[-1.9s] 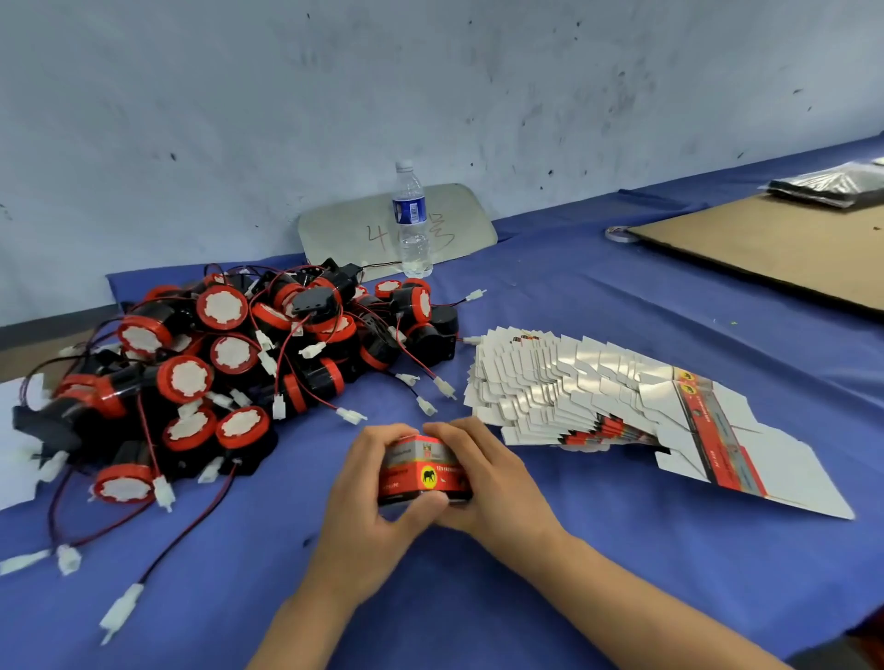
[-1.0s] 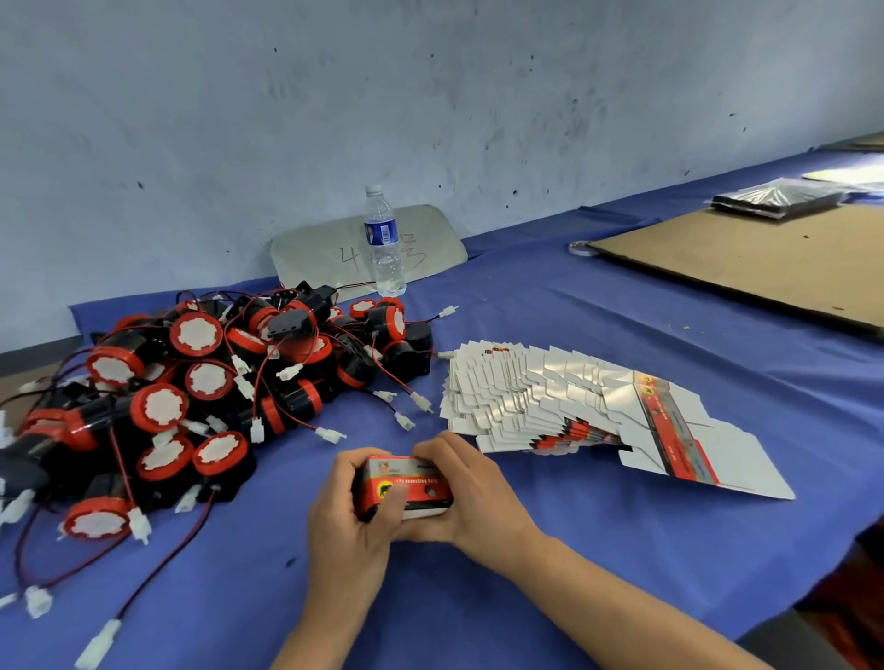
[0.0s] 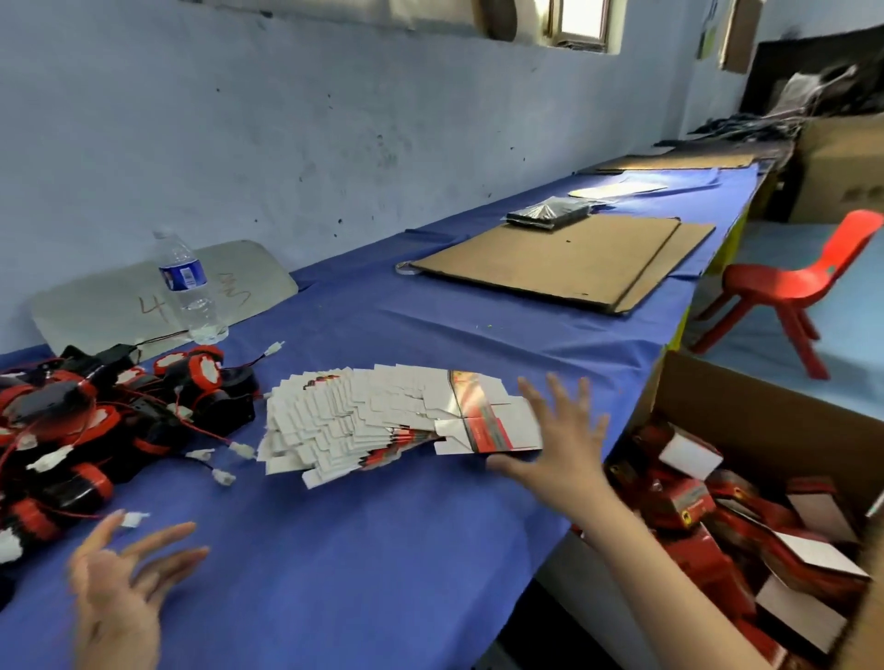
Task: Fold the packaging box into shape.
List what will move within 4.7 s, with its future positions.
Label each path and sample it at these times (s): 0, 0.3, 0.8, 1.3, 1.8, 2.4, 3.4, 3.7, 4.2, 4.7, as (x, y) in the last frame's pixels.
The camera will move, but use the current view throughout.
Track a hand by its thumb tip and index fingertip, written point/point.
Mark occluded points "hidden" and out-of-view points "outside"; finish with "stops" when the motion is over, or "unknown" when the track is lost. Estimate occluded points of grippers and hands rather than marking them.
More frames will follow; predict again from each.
red and white packaging box: (483, 412) (477, 401) (182, 503) (184, 535) (205, 533) (198, 532) (210, 547) (209, 550) (201, 562) (199, 574)
left hand: (122, 521)/(165, 508) (112, 528)/(142, 501) (128, 521)/(39, 496) (237, 546)/(109, 485) (243, 563)/(182, 476) (189, 557)/(75, 499) (159, 548)/(200, 516) (153, 547)/(193, 526) (146, 544)/(148, 523) (164, 550)/(138, 504)
right hand: (486, 452)/(522, 373) (484, 415)/(469, 395) (234, 467)/(218, 434) (194, 506)/(217, 431) (203, 491)/(205, 429) (243, 471)/(220, 439) (235, 463)/(200, 507) (224, 469)/(192, 457) (206, 517)/(198, 506) (195, 530)/(190, 489)

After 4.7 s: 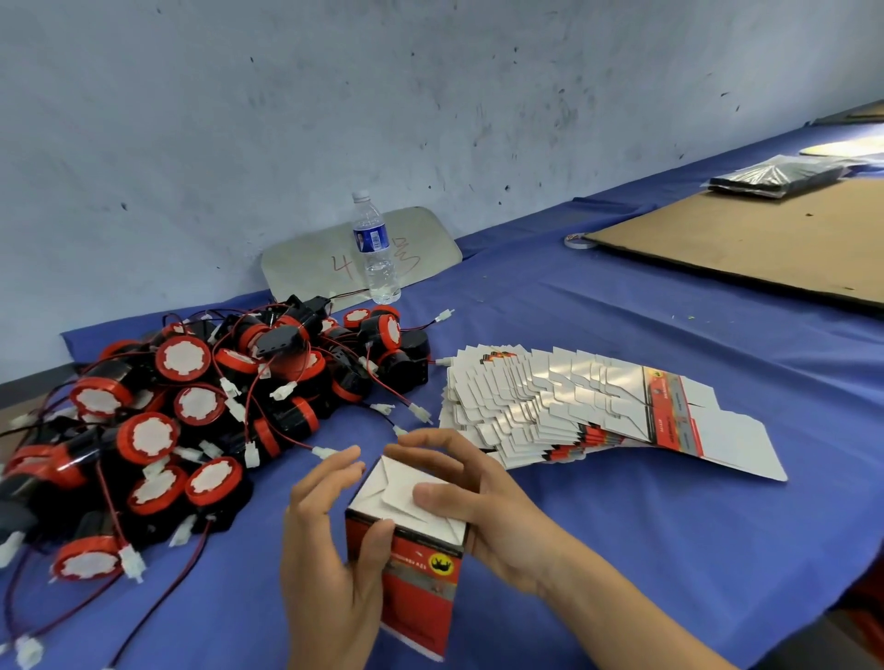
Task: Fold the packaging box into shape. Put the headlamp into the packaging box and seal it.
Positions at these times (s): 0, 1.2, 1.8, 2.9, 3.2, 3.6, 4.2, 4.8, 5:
red and white packaging box: (407, 539) (404, 470) (369, 504) (393, 505) (393, 505) (382, 499) (399, 481) stops
red and black wired headlamp: (217, 488) (217, 488) (226, 490) (313, 483) (360, 495) (362, 506) (393, 480) stops
left hand: (387, 512)/(361, 457) (391, 516)/(316, 421) (275, 492)/(178, 456) (359, 489)/(285, 436) (397, 500)/(351, 465) (398, 510)/(376, 465) (424, 524)/(382, 447) (433, 534)/(403, 444) (431, 538)/(403, 443)
right hand: (405, 494)/(397, 450) (423, 491)/(424, 406) (370, 546)/(358, 526) (442, 453)/(454, 421) (444, 446)/(463, 408) (452, 457)/(466, 443) (419, 484)/(402, 479) (427, 500)/(403, 477) (422, 487)/(405, 469)

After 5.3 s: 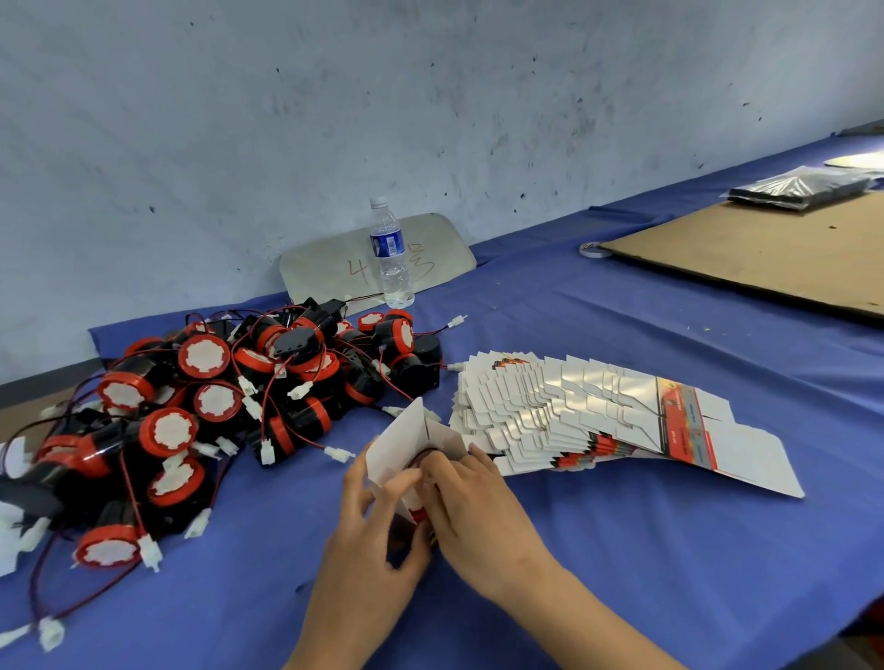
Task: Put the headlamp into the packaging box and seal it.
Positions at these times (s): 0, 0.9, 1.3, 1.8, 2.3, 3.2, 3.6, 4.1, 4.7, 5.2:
red and white packaging box: (412, 470) (409, 467) (412, 469) (416, 474) (417, 474) (413, 472) (414, 475) (419, 473) (399, 489) (412, 512)
red and black wired headlamp: (417, 497) (407, 485) (411, 483) (416, 486) (417, 487) (414, 488) (408, 481) (406, 478) (385, 502) hidden
left hand: (437, 537)/(436, 469) (421, 511)/(419, 450) (422, 517)/(437, 459) (433, 516)/(449, 474) (430, 520)/(443, 472) (431, 520)/(438, 465) (409, 505)/(393, 454) (399, 501)/(388, 449) (386, 493)/(378, 447) (420, 523)/(441, 501)
right hand: (425, 471)/(420, 477) (436, 484)/(429, 486) (441, 467)/(438, 459) (450, 471)/(441, 464) (454, 464)/(441, 430) (444, 519)/(443, 503) (451, 499)/(443, 498) (443, 491)/(430, 474) (406, 507)/(412, 526) (402, 493)/(403, 489)

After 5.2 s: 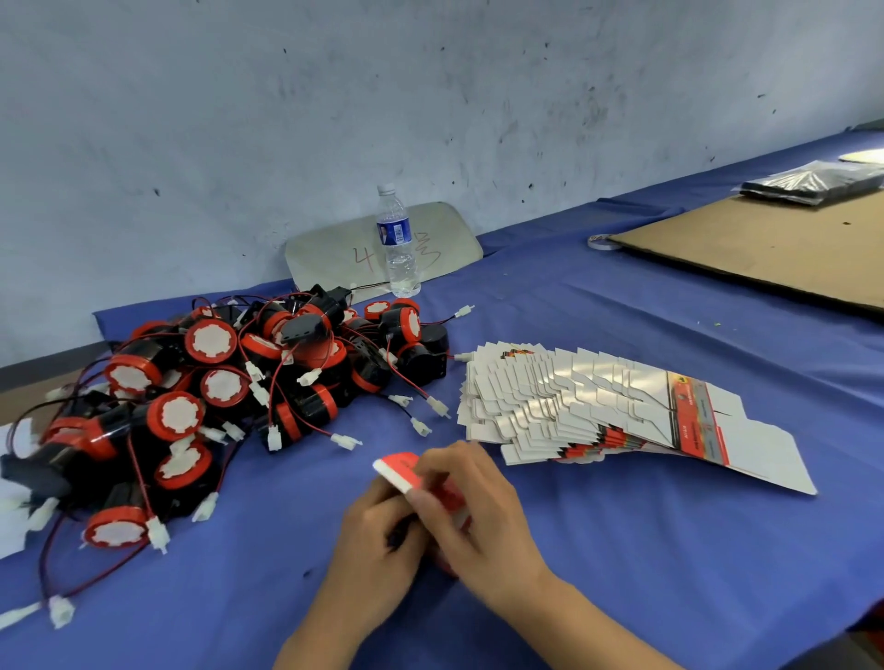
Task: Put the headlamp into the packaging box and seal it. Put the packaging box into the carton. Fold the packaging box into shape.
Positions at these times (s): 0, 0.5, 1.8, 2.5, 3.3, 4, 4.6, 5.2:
red and white packaging box: (421, 500) (438, 503) (426, 508) (455, 489) outside outside hidden hidden
red and white packaging box: (711, 426) (711, 426) (711, 426) (711, 426) (711, 426) (693, 429) (415, 405) (394, 445)
left hand: (429, 511)/(451, 490) (472, 527)/(461, 489) (457, 549)/(430, 464) (456, 545)/(409, 441) (397, 484)/(408, 429) (396, 485)/(404, 442) (415, 489)/(333, 422) (418, 486)/(348, 419)
right hand: (413, 481)/(414, 477) (446, 459)/(421, 430) (436, 459)/(426, 453) (467, 461)/(469, 463) (664, 454)/(716, 369) (673, 457)/(668, 432) (486, 399)/(463, 371) (416, 443)/(442, 373)

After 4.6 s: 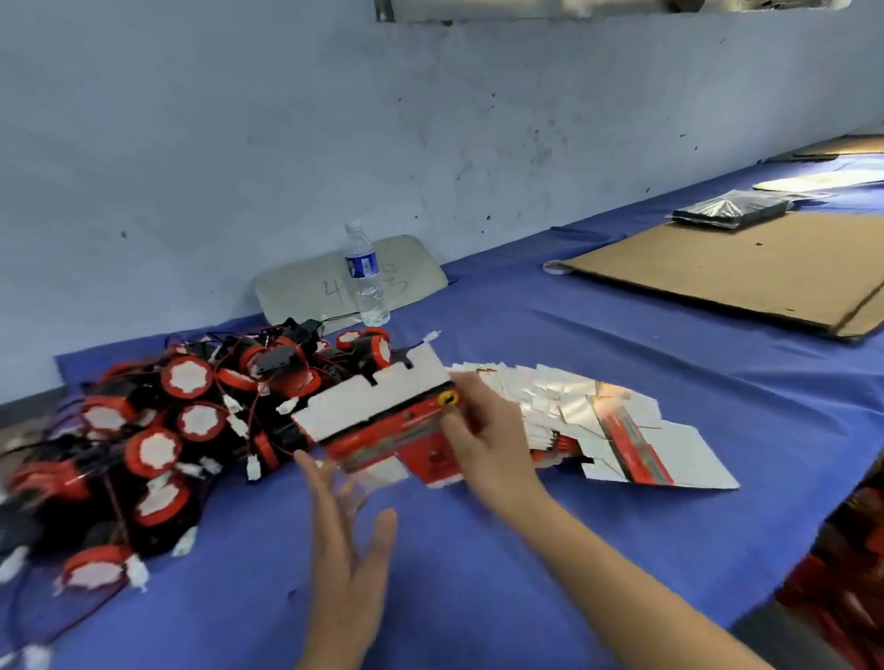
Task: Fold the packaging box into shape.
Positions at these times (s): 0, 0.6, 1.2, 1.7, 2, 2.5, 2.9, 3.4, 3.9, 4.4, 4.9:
red and white packaging box: (387, 421) (369, 459) (383, 478) (390, 486) (396, 482) (397, 488) (389, 496) (379, 509) (385, 513) (389, 489) (392, 493)
left hand: (391, 499)/(312, 443) (394, 495)/(326, 441) (391, 519)/(347, 459) (406, 520)/(342, 449) (402, 517)/(323, 444) (401, 511)/(377, 455) (356, 489)/(363, 460) (401, 519)/(381, 461) (416, 536)/(385, 475) (436, 541)/(354, 435) (437, 551)/(365, 434)
right hand: (450, 411)/(428, 388) (389, 456)/(411, 391) (423, 440)/(423, 390) (429, 456)/(419, 405) (437, 466)/(430, 418) (420, 453)/(407, 439) (420, 445)/(391, 469) (385, 466)/(379, 436) (388, 459)/(371, 479) (395, 482)/(383, 424) (411, 483)/(382, 429)

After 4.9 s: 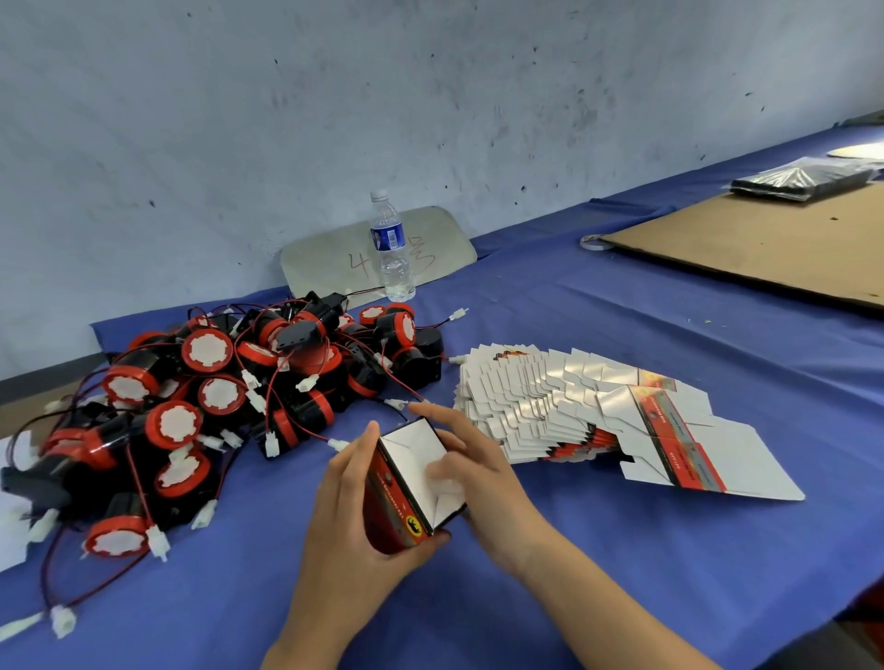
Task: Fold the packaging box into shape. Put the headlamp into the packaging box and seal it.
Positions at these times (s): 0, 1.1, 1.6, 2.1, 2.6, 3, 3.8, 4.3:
red and white packaging box: (410, 486) (390, 474) (396, 464) (397, 511) (397, 511) (397, 511) (399, 491) (386, 466)
red and black wired headlamp: (119, 531) (121, 523) (117, 522) (310, 490) (379, 435) (366, 476) (399, 475) (381, 495)
left hand: (457, 546)/(382, 422) (195, 517)/(139, 500) (155, 499)/(177, 495) unknown
right hand: (431, 474)/(401, 414) (387, 551)/(342, 504) (373, 528)/(349, 498) (412, 476)/(395, 423) (485, 405)/(459, 413) (416, 455)/(422, 423) (385, 503)/(399, 457) (371, 504)/(369, 459)

